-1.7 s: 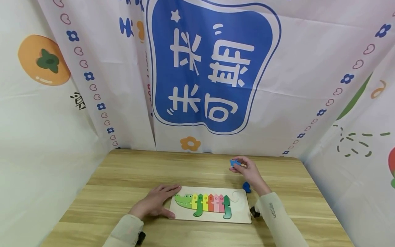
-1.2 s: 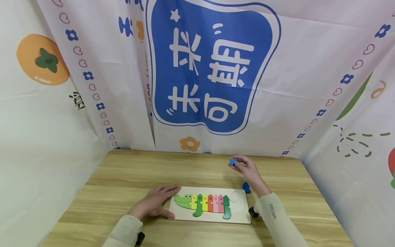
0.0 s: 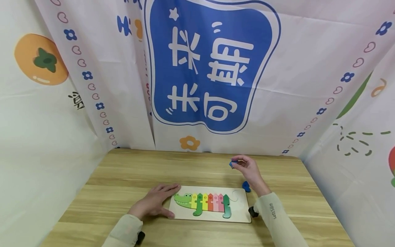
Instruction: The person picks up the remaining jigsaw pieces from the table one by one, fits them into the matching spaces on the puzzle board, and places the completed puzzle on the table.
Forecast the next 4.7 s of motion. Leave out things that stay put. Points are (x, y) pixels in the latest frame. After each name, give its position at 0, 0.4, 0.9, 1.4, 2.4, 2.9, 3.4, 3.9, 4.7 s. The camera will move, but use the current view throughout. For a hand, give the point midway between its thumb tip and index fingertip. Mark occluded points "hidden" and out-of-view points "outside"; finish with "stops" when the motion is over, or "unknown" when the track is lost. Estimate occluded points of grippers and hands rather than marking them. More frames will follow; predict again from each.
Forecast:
blue crocodile body puzzle piece: (233, 164) (234, 161) (233, 165) (237, 159) (236, 164) (235, 175) (233, 200) (233, 204) (233, 204)
right hand: (226, 160) (227, 159) (229, 160) (227, 158) (230, 160) (227, 171) (225, 196) (225, 198) (226, 201)

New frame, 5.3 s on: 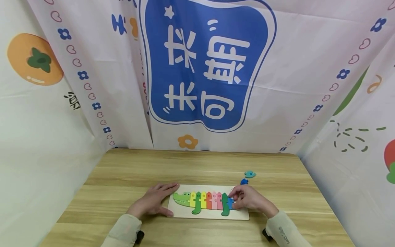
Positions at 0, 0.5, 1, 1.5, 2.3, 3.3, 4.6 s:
right hand: (225, 202) (225, 201) (240, 174) (246, 170) (244, 176) (242, 169) (240, 167)

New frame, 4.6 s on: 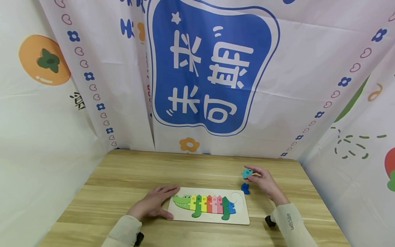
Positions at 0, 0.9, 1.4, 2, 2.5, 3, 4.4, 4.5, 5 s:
teal puzzle piece: (247, 173) (244, 175) (242, 183) (239, 202) (238, 203) stops
right hand: (241, 171) (239, 173) (236, 181) (233, 201) (233, 202) (233, 203) (233, 195) (236, 188) (240, 182)

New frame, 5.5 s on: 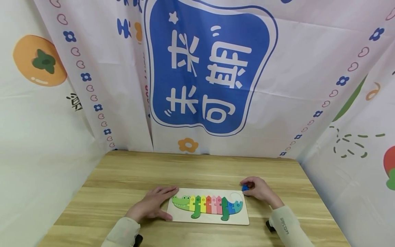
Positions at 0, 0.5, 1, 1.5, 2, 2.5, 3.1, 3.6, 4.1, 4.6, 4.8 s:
dark blue crocodile tail puzzle piece: (245, 188) (246, 189) (248, 184) (245, 177) (245, 175) (243, 175) (240, 176) (239, 181) (238, 191) (237, 195) (237, 195)
right hand: (236, 188) (237, 189) (239, 180) (240, 174) (240, 171) (239, 173) (236, 175) (235, 180) (233, 190) (232, 193) (231, 194)

